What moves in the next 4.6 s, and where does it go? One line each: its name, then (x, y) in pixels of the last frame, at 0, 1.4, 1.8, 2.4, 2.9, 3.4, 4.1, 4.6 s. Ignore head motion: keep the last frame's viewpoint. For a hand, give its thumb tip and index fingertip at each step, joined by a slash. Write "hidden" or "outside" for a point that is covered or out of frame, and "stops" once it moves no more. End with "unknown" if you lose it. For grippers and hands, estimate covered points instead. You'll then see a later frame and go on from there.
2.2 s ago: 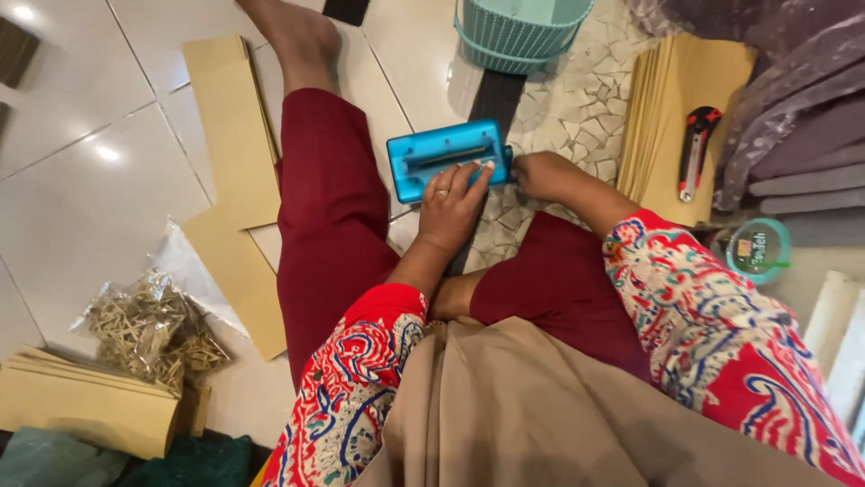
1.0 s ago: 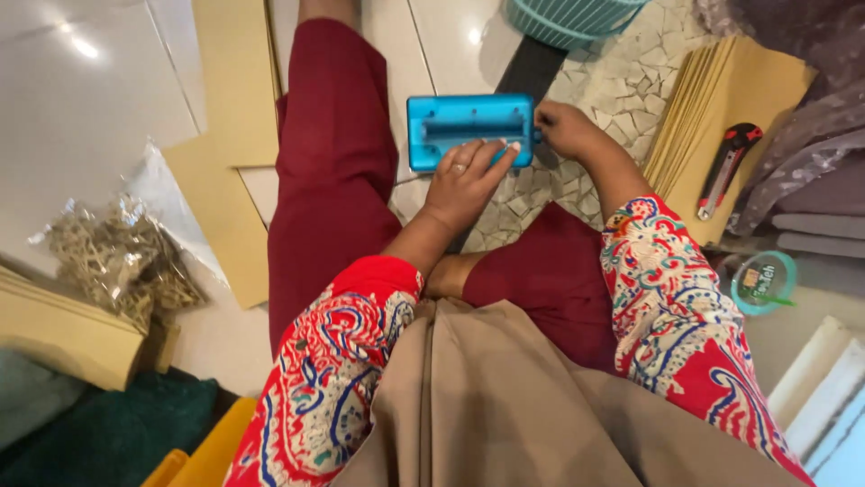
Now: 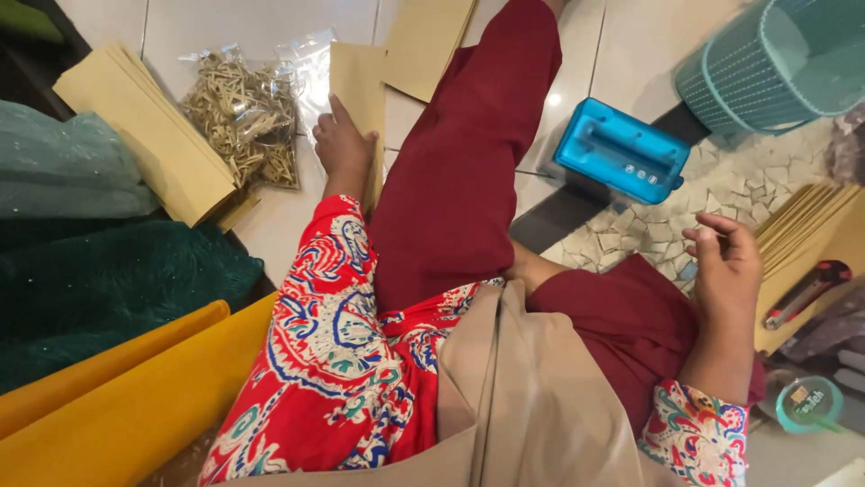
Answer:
brown paper sheet: (358, 119) (713, 154) (728, 91) (689, 98) (671, 109) (666, 111) stops
brown paper sheet: hidden (522, 111) (464, 134) (469, 115) stops
left hand: (374, 132)/(328, 96) (522, 90)/(528, 69) (463, 71)/(444, 15) (622, 123)/(609, 124) (623, 123)/(615, 124) (617, 128)/(609, 129) stops
right hand: (707, 230)/(703, 219) (734, 181)/(744, 195) (751, 125)/(755, 121) (711, 127)/(720, 111) (689, 143)/(689, 141) (678, 152)/(680, 150) stops

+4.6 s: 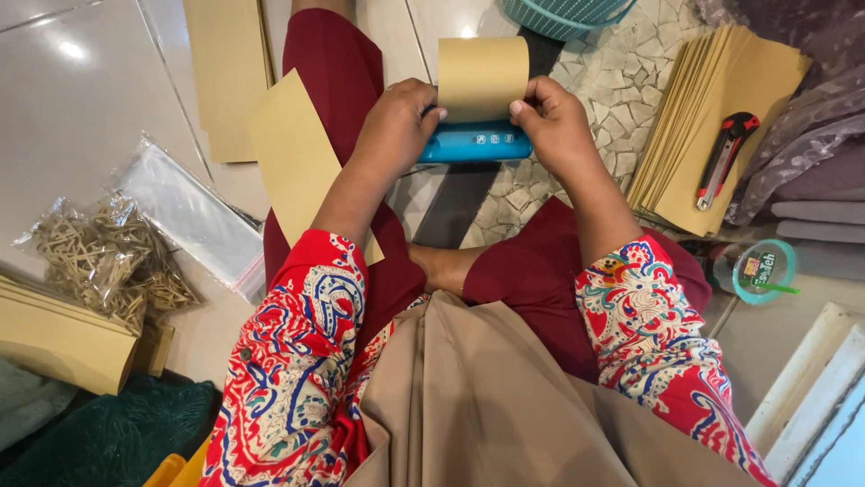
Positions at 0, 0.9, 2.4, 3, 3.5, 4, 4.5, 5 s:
blue hand-crank paper shredder: (473, 138) (476, 133) (476, 129) (476, 130) (472, 120) (467, 126) stops
brown paper sheet: (482, 76) (470, 77) (476, 74) (476, 74) (474, 67) (469, 86) (477, 91) (475, 83)
left hand: (443, 111)/(432, 120) (443, 109)/(435, 113) (491, 159)/(490, 137) (504, 165)/(522, 145) (503, 160)/(520, 140) stops
right hand: (516, 107)/(513, 107) (529, 134)/(552, 88) (508, 155)/(537, 167) (536, 186)/(547, 160) (557, 96)/(566, 80) (535, 153)/(535, 152) (558, 152)/(563, 137) (532, 84)/(537, 84)

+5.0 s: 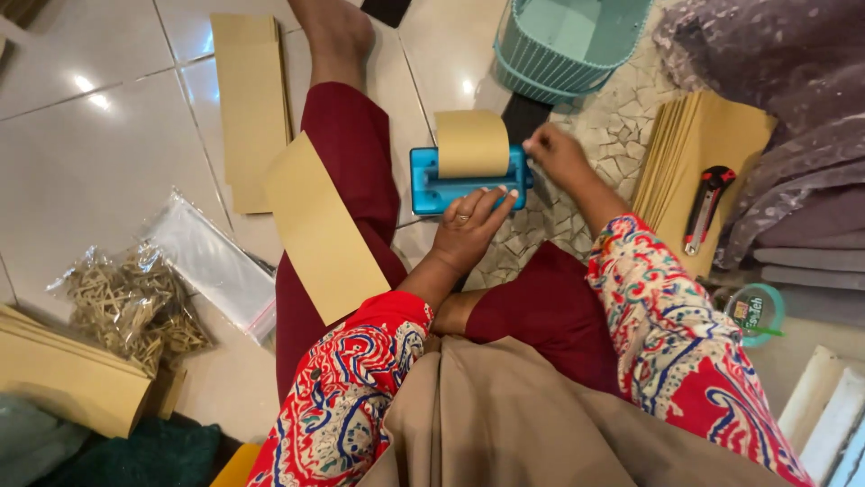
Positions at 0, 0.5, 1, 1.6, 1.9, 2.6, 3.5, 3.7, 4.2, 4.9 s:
brown paper sheet: (473, 142) (474, 137) (475, 129) (484, 121) (485, 129) (485, 162) (481, 169) (481, 168) (482, 170) (478, 178)
right hand: (525, 142)/(530, 142) (543, 238)/(544, 221) (545, 142)/(555, 119) (533, 209)/(534, 207) (547, 227)/(545, 212) (524, 158)/(530, 159) (560, 178)/(557, 176) (544, 135)/(549, 128) (535, 209)/(534, 208) (562, 178)/(557, 176)

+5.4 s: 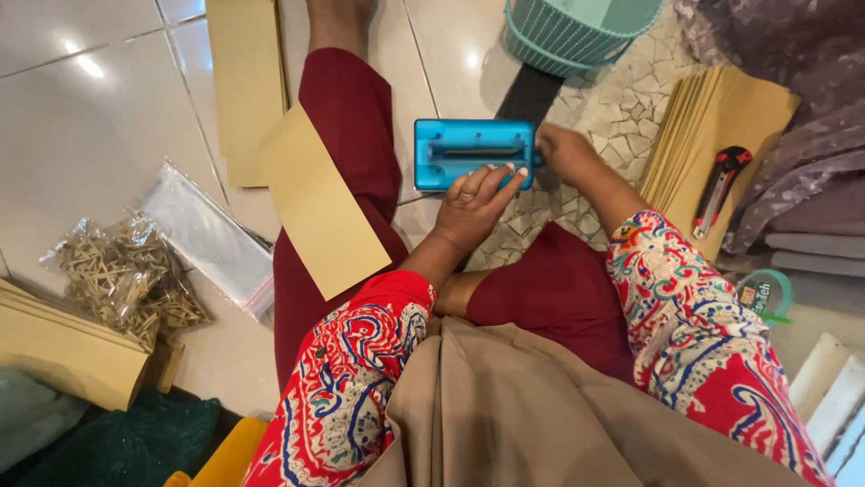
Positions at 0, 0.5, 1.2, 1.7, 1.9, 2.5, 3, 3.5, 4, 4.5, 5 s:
blue hand-crank paper shredder: (474, 154) (475, 158) (476, 155) (476, 162) (471, 176) (485, 184) (485, 184) (480, 167) stops
brown paper sheet: (323, 202) (323, 202) (323, 202) (323, 202) (323, 202) (330, 200) (425, 183) (489, 83) (485, 107) stops
left hand: (506, 190)/(523, 174) (506, 189)/(524, 177) (496, 189)/(526, 174) (508, 192)/(527, 176) (516, 214)/(534, 182) (333, 239)/(300, 218) (407, 198)/(403, 182) (451, 136)/(443, 140) (445, 136)/(440, 132) (449, 144)/(445, 142) (447, 143)/(442, 144)
right hand: (536, 143)/(537, 142) (547, 214)/(549, 201) (553, 109)/(561, 107) (561, 153)/(560, 142) (579, 180)/(577, 165) (519, 257)/(514, 242) (487, 216)/(479, 184) (521, 137)/(521, 134) (509, 137)/(510, 135) (519, 139)/(519, 139) (519, 140)/(519, 140)

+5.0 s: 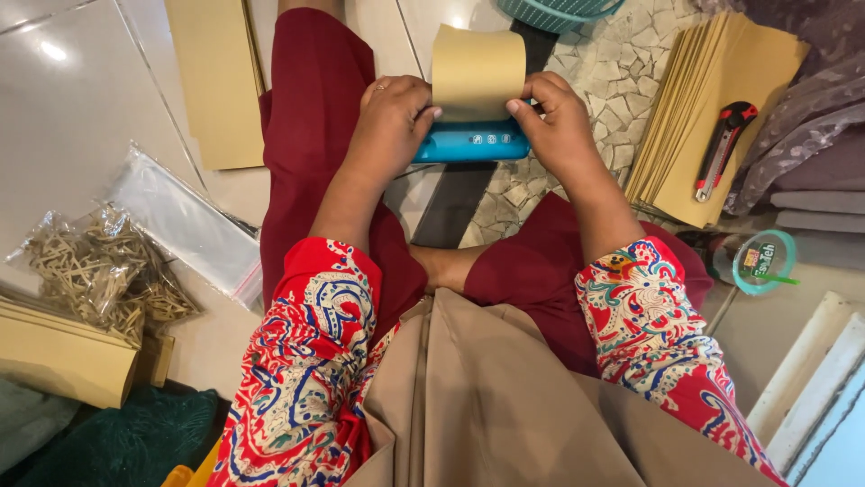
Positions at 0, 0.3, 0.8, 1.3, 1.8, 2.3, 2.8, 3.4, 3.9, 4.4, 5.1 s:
left hand: (436, 110)/(430, 112) (438, 110)/(432, 109) (442, 111)/(435, 111) (440, 113)/(433, 114) (441, 112)/(437, 110) (443, 111)/(435, 111) (439, 108)/(435, 102) (428, 113)/(420, 86) (504, 165)/(516, 145) (504, 163)/(517, 142) (507, 158)/(515, 142)
right hand: (513, 103)/(513, 103) (514, 103)/(514, 104) (517, 104)/(517, 102) (515, 107)/(517, 108) (514, 104)/(514, 105) (540, 103)/(533, 91) (508, 156)/(528, 111) (512, 158)/(543, 113) (529, 187)/(545, 135) (548, 162)/(557, 141) (526, 128)/(520, 123)

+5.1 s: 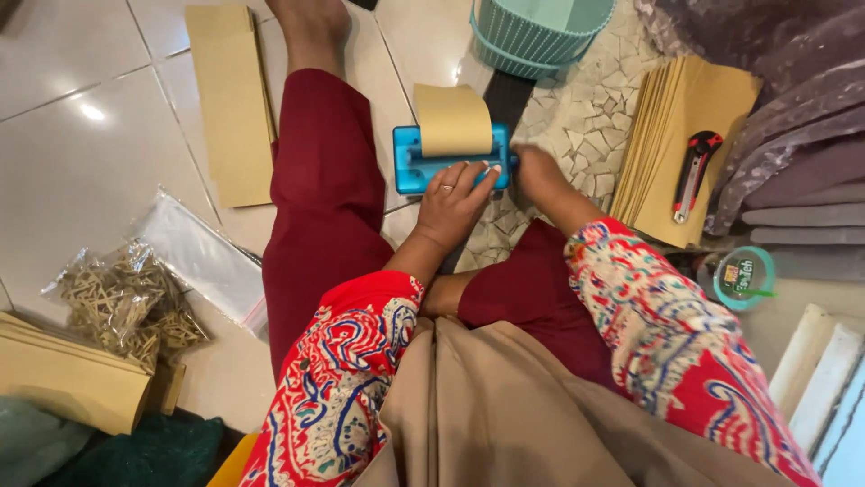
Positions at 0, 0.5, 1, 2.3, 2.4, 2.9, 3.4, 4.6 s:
brown paper sheet: (453, 120) (456, 129) (455, 117) (454, 95) (453, 96) (469, 137) (463, 180) (462, 148)
right hand: (511, 161)/(506, 157) (528, 201)/(531, 187) (517, 115)/(524, 108) (523, 99)/(525, 107) (512, 113)/(515, 120) (526, 200)/(526, 204) (540, 156)/(539, 162) (541, 159)/(536, 154)

